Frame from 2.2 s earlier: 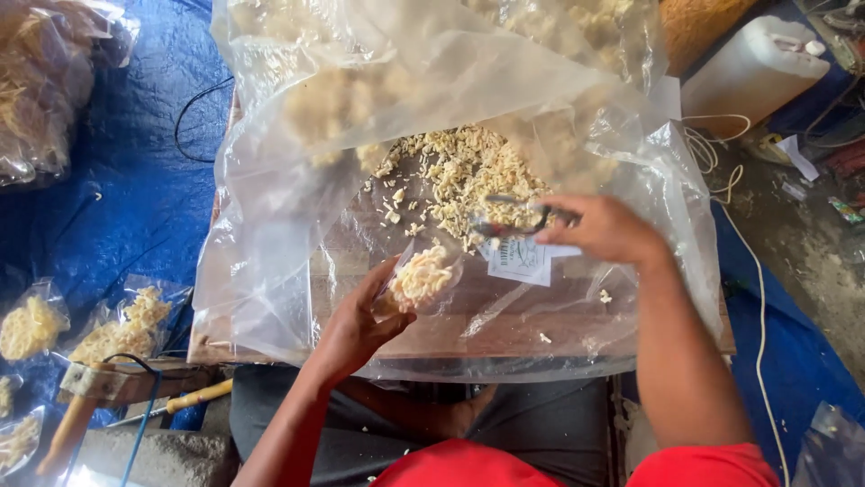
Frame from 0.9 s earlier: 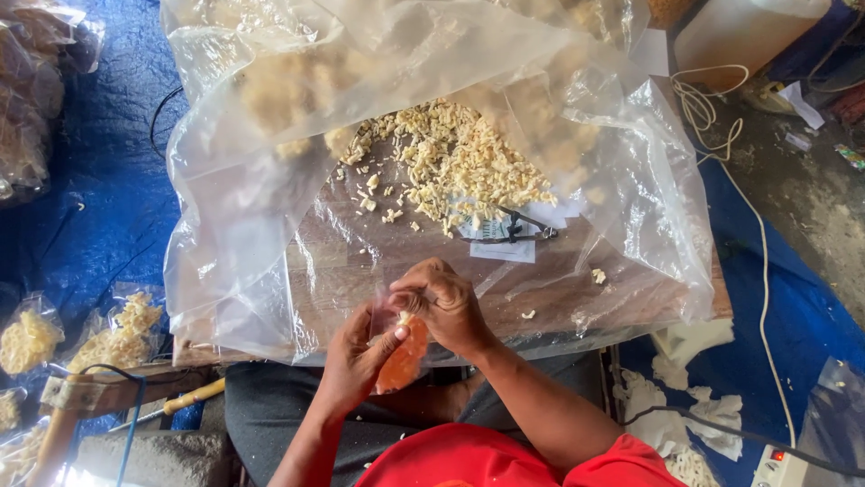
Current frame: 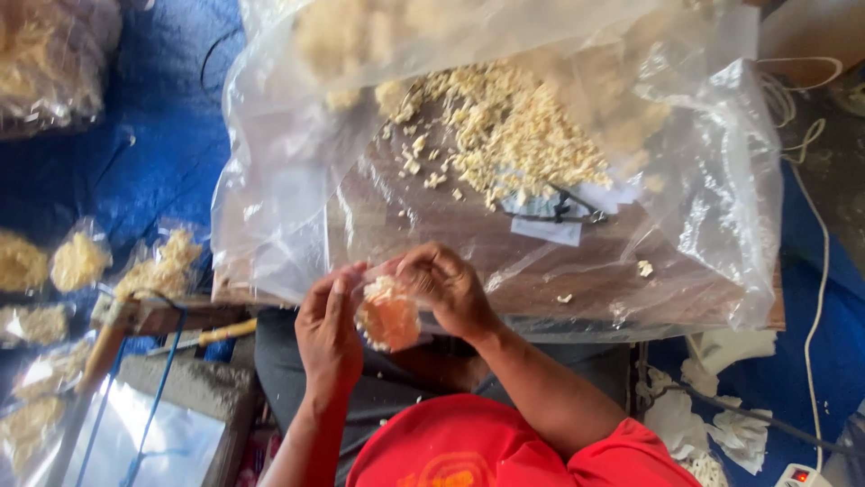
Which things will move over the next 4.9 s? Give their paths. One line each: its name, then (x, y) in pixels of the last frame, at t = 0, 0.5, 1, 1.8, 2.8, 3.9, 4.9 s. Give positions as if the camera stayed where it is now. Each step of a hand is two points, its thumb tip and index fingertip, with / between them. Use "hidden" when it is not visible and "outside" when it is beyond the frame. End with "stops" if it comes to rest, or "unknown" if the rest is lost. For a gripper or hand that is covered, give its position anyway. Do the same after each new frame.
small clear bag of crackers: (388, 308) (368, 314) (303, 323) (171, 440) (155, 462) (139, 474) (358, 361)
left hand: (337, 282)/(350, 273) (315, 283)/(328, 269) (258, 328)/(248, 335) outside/(102, 485) outside outside (315, 373)/(318, 352)
right hand: (395, 274)/(393, 266) (390, 251)/(391, 254) (324, 279)/(348, 273) (182, 386)/(161, 391) (70, 429)/(99, 398) (69, 428)/(103, 396) (345, 335)/(347, 332)

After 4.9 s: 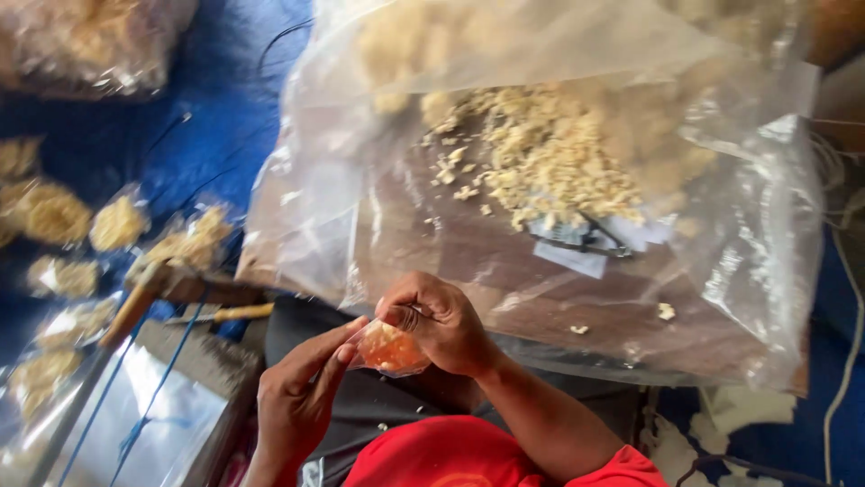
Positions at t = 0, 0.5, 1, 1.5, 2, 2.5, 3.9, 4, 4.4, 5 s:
small clear plastic pouch: hidden hidden hidden hidden hidden hidden (380, 386) (386, 387) (395, 392) (385, 407)
right hand: (382, 317)/(384, 315) (495, 400)/(473, 382) (432, 451)/(424, 451) (435, 440)/(436, 429) (434, 423)/(421, 411) (437, 433)/(424, 416) (434, 386)/(419, 361) (434, 394)/(403, 332) (439, 370)/(433, 364) (417, 386)/(419, 377)

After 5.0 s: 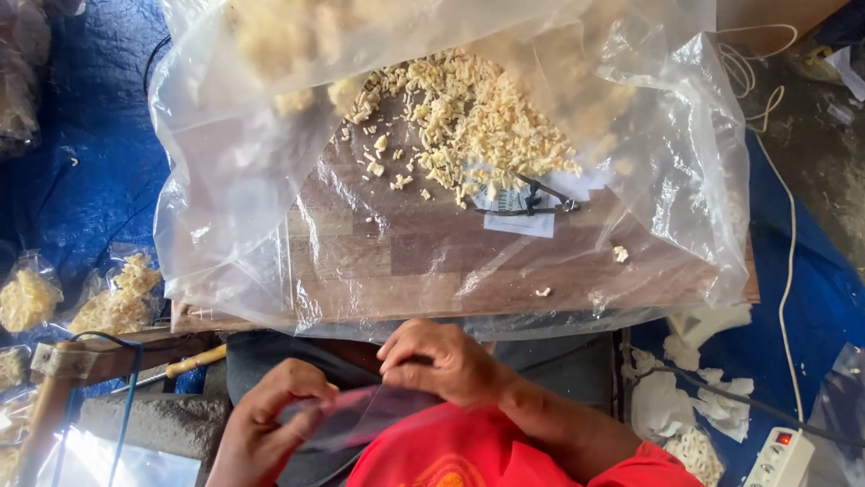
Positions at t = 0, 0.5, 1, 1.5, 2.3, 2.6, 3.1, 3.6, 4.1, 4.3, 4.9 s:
metal tongs with red tips: (534, 199) (534, 199) (534, 199) (519, 189) (397, 121) (492, 156) (508, 165) (502, 165) (517, 219) (523, 228) (514, 250)
small clear plastic pouch: (362, 413) (364, 401) (344, 397) (320, 387) (316, 391) (325, 369) (342, 347) (330, 294) (366, 250) (381, 260) (394, 293)
round pale cracker piece: (346, 95) (346, 95) (346, 95) (346, 95) (358, 92) (441, 128) (442, 153) (442, 145) (423, 220) (431, 237) (418, 285)
left hand: (325, 414)/(333, 400) (354, 416)/(361, 399) (316, 387)/(322, 377) (299, 383)/(312, 372) (266, 380)/(296, 372) (286, 337)/(312, 333) (310, 329)/(330, 327) (338, 270)/(331, 273) (385, 259)/(377, 249) (396, 271)/(387, 253) (407, 308)/(402, 269)
right hand: (390, 384)/(390, 374) (385, 410)/(373, 366) (505, 247)/(523, 190) (528, 212)/(537, 172) (412, 133)/(425, 106) (495, 172)/(510, 138) (517, 186)/(527, 151) (516, 181)/(521, 151) (554, 239)/(546, 208) (557, 244)/(551, 212) (552, 257)/(535, 228)

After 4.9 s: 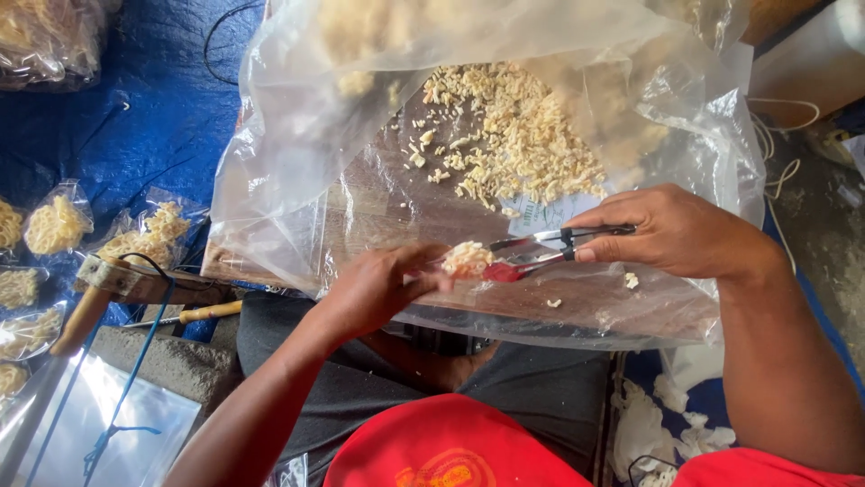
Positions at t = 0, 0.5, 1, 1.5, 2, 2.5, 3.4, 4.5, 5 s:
metal tongs with red tips: (551, 249) (541, 257) (526, 141) (510, 80) (554, 133) (519, 97) (491, 88) (516, 237) (527, 227)
small clear plastic pouch: (432, 271) (419, 293) (392, 312) (387, 337) (382, 312) (368, 317) (382, 264) (412, 268) (410, 269)
round pale cracker piece: (466, 260) (437, 276) (370, 270) (364, 282) (358, 280) (355, 286) (381, 257) (416, 271) (409, 275)
pale cracker chunk: hidden hidden hidden hidden (477, 81) (477, 81) (441, 84) (401, 233) (404, 234)
left hand: (445, 284)/(441, 250) (432, 291)/(441, 265) (346, 273)/(373, 247) (362, 311)/(371, 265) (361, 299)/(356, 246) (366, 309)/(362, 259) (398, 281)/(387, 224) (409, 295)/(410, 242) (407, 297)/(402, 242)
right hand: (589, 258)/(574, 232) (581, 271)/(558, 234) (541, 173)/(562, 136) (507, 88)/(527, 81) (561, 158)/(576, 115) (531, 130)/(532, 89) (512, 113)/(509, 89) (555, 248)/(535, 215) (568, 243)/(549, 207)

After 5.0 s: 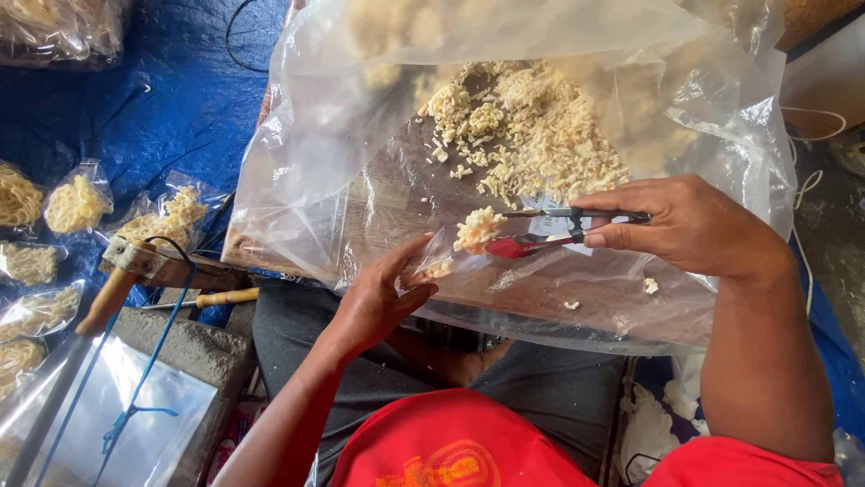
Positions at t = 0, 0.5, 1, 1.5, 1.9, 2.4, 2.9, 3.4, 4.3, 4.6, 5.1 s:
metal tongs with red tips: (557, 227) (553, 226) (556, 231) (554, 236) (520, 262) (551, 167) (513, 132) (552, 145) (566, 141) (562, 187) (604, 170)
small clear plastic pouch: (432, 264) (430, 266) (431, 269) (436, 271) (436, 274) (413, 356) (392, 337) (417, 232) (429, 215) (433, 206) (406, 232)
round pale cracker piece: (432, 271) (432, 272) (426, 277) (428, 280) (425, 327) (422, 383) (408, 359) hidden hidden hidden hidden
pale cracker chunk: (478, 229) (472, 231) (470, 238) (449, 245) (435, 266) (406, 335) (383, 320) (407, 231) (413, 215) (424, 204) (408, 219)
small clump of cracker bits: hidden hidden hidden hidden hidden hidden hidden (526, 124) (532, 105) (501, 162) (398, 223)
left hand: (428, 293)/(426, 237) (434, 298)/(431, 239) (436, 295)/(427, 238) (436, 299)/(429, 243) (438, 304)/(438, 245) (387, 332)/(405, 310) (403, 365)/(387, 298) (432, 262)/(399, 198) (420, 251)/(405, 189) (428, 236)/(417, 177) (428, 268)/(411, 201)
right hand: (600, 246)/(580, 208) (591, 249)/(573, 209) (594, 252)/(577, 212) (596, 257)/(579, 210) (558, 278)/(536, 243) (562, 191)/(582, 147) (524, 155)/(532, 115) (545, 166)/(563, 129) (584, 169)/(594, 145) (608, 203)/(590, 176) (650, 215)/(629, 169)

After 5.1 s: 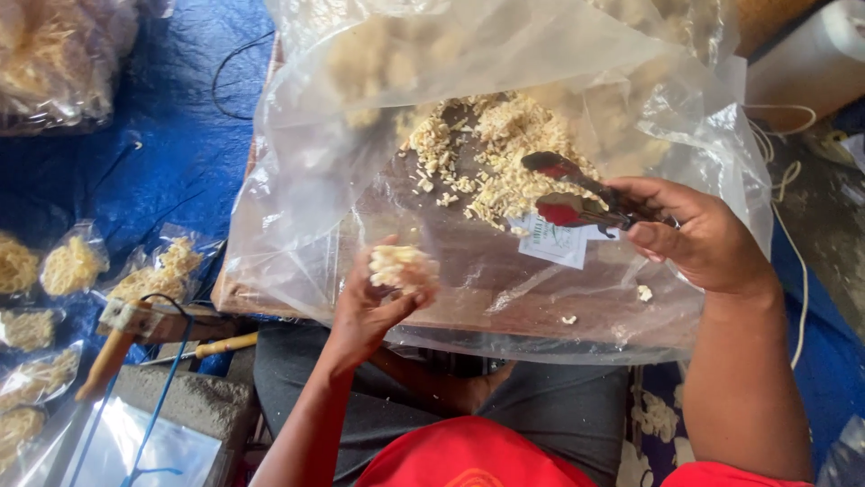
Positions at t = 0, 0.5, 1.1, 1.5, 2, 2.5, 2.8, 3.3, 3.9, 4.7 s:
metal tongs with red tips: (584, 193) (604, 217) (565, 186) (581, 152) (589, 144) (688, 308) (734, 332) (753, 282) outside (668, 223)
small clear plastic pouch: (401, 268) (410, 286) (417, 281) (449, 225) (440, 216) (415, 263) (441, 342) (437, 346) (408, 341) (382, 334)
large clear plastic sack of crackers: (497, 142) (497, 142) (497, 142) (497, 142) (497, 142) (497, 142) (497, 142) (513, 145) (530, 153) (520, 139)
round pale cracker piece: hidden hidden hidden hidden hidden (429, 295) (447, 377) (442, 377) (420, 373) (399, 361)
pale cracker chunk: (399, 268) (407, 285) (415, 279) (448, 226) (437, 221) (409, 263) (439, 336) (437, 336) (404, 332) (375, 320)
small clump of cracker bits: (393, 260) (399, 277) (408, 272) (452, 218) (443, 208) (407, 249) (443, 324) (441, 323) (404, 316) (372, 304)
left hand: (426, 302)/(404, 238) (429, 316)/(402, 255) (445, 309)/(408, 252) (461, 260)/(433, 200) (450, 254)/(427, 196) (427, 295)/(405, 254) (444, 370)/(430, 328) (441, 371)/(435, 324) (409, 368)/(403, 313) (384, 360)/(360, 307)
right hand: (632, 234)/(608, 189) (603, 241)/(621, 220) (567, 201)/(578, 187) (610, 176)/(605, 161) (604, 203)/(593, 167) (706, 338)/(716, 321) (760, 367)/(760, 352) (781, 319)/(777, 308) outside (688, 250)/(694, 241)

